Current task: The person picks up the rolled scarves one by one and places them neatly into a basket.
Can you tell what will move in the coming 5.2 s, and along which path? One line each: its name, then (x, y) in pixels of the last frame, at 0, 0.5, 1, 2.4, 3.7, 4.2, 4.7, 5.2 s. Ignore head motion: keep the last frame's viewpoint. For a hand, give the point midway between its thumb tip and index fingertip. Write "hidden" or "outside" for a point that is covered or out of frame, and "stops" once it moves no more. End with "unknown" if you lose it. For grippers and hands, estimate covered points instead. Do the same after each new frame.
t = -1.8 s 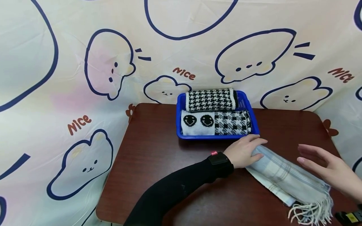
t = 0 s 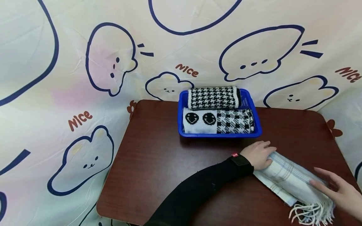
light blue and white plaid fringed scarf: (290, 180) (290, 179) (291, 179) (290, 181) (291, 179) (291, 177) (291, 173) (287, 169)
left hand: (279, 155) (277, 155) (274, 157) (265, 161) (263, 158) (263, 155) (261, 153) (256, 149)
right hand: (321, 172) (323, 178) (325, 186) (320, 192) (327, 190) (330, 188) (328, 180) (324, 173)

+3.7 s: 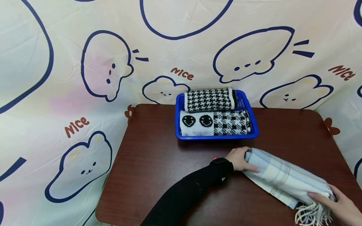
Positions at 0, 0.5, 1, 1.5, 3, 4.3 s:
light blue and white plaid fringed scarf: (288, 178) (288, 176) (287, 172) (283, 168) (247, 144) (223, 129)
left hand: (261, 158) (260, 155) (258, 153) (253, 150) (218, 133) (201, 125)
right hand: (326, 189) (329, 187) (327, 179) (322, 171) (282, 140) (255, 122)

